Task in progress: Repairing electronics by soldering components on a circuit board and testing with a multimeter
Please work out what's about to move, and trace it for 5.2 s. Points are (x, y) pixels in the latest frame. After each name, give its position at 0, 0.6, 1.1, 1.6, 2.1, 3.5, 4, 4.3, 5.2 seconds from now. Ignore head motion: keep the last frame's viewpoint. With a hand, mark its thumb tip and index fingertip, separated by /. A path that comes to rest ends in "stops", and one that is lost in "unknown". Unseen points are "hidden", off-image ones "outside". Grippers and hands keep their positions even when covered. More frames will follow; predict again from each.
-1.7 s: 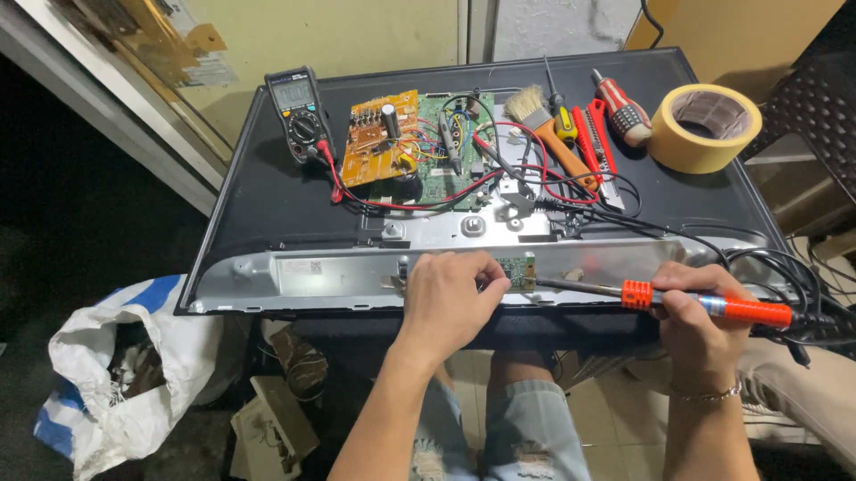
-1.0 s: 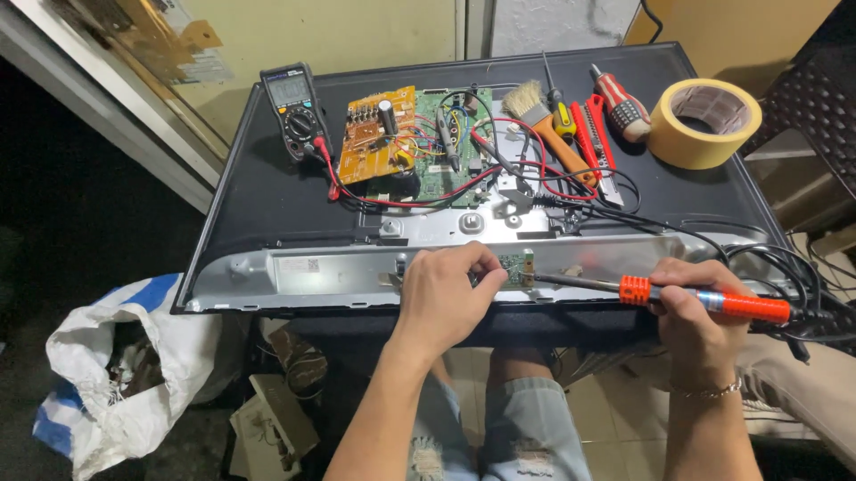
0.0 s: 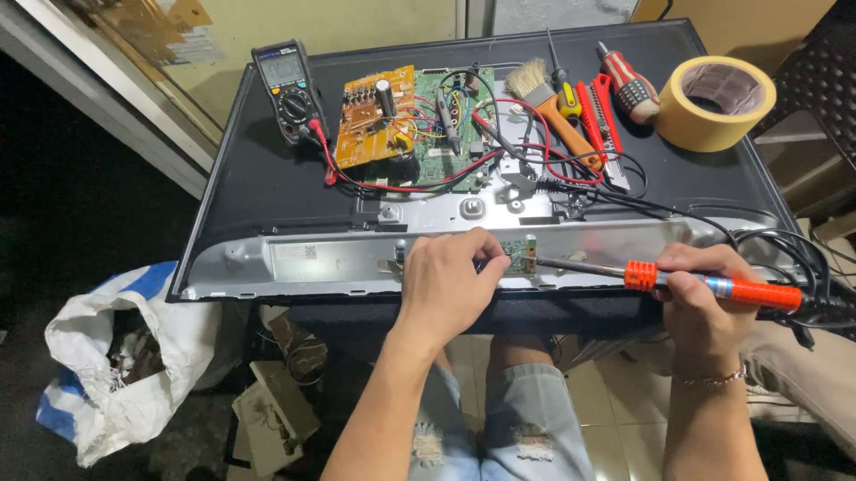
orange-handled soldering iron: (667, 279) (668, 281) (666, 281) (669, 281) (668, 282) (676, 283) (692, 274) (693, 274) (669, 285)
right hand: (677, 279)/(673, 270) (678, 280)/(672, 272) (675, 281)/(671, 274) (678, 280)/(675, 273) (678, 282)/(674, 275) (691, 281)/(687, 275) (712, 274)/(703, 273) (715, 272)/(709, 275) (689, 285)/(687, 277)

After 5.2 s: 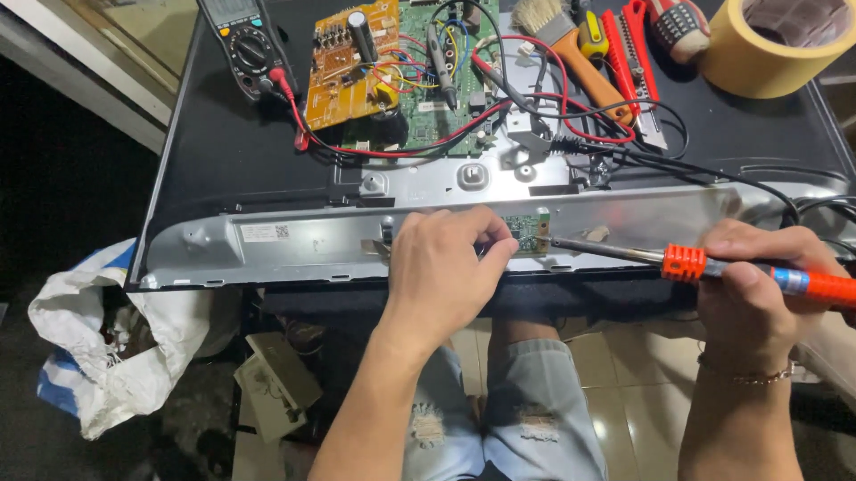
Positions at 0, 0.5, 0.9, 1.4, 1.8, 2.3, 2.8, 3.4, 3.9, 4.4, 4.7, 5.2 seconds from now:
orange-handled soldering iron: (708, 267) (705, 269) (706, 269) (706, 269) (706, 271) (707, 271) (707, 272) (707, 272) (705, 272) (705, 273) (705, 271) (831, 257)
left hand: (511, 241)/(502, 250) (510, 240)/(501, 251) (510, 238)/(499, 248) (509, 239)/(497, 248) (510, 238)/(498, 249) (510, 241)/(500, 251) (509, 245)/(503, 256) (509, 245)/(504, 256) (510, 245)/(502, 256) (510, 244)/(502, 254) (510, 243)/(500, 253) (488, 237)/(484, 243)
right hand: (735, 268)/(731, 256) (731, 268)/(727, 258) (730, 269)/(723, 257) (730, 270)/(725, 257) (729, 271)/(725, 258) (731, 272)/(724, 258) (730, 272)/(721, 259) (728, 272)/(720, 261) (725, 272)/(717, 261) (725, 272)/(719, 261) (725, 270)/(717, 259) outside/(851, 251)

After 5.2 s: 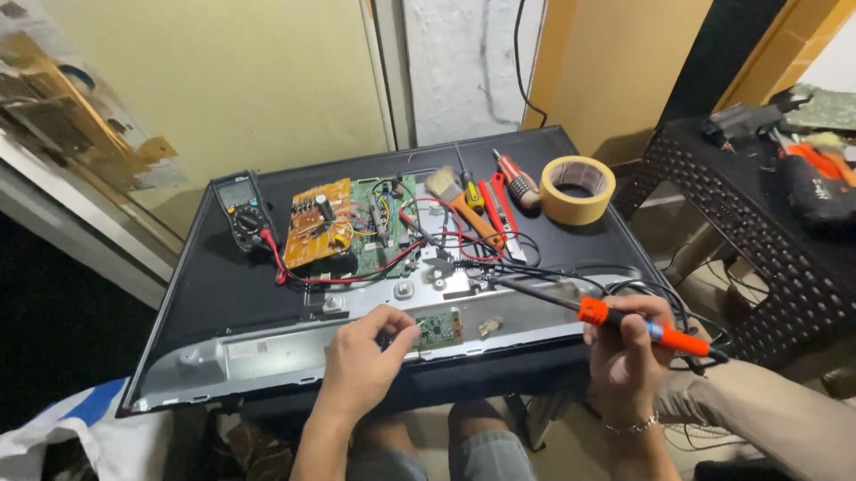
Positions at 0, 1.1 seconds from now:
orange-handled soldering iron: (609, 315) (639, 367)
left hand: (411, 328)/(411, 333) (285, 292)/(279, 280)
right hand: (634, 319)/(621, 310) (631, 344)/(626, 343)

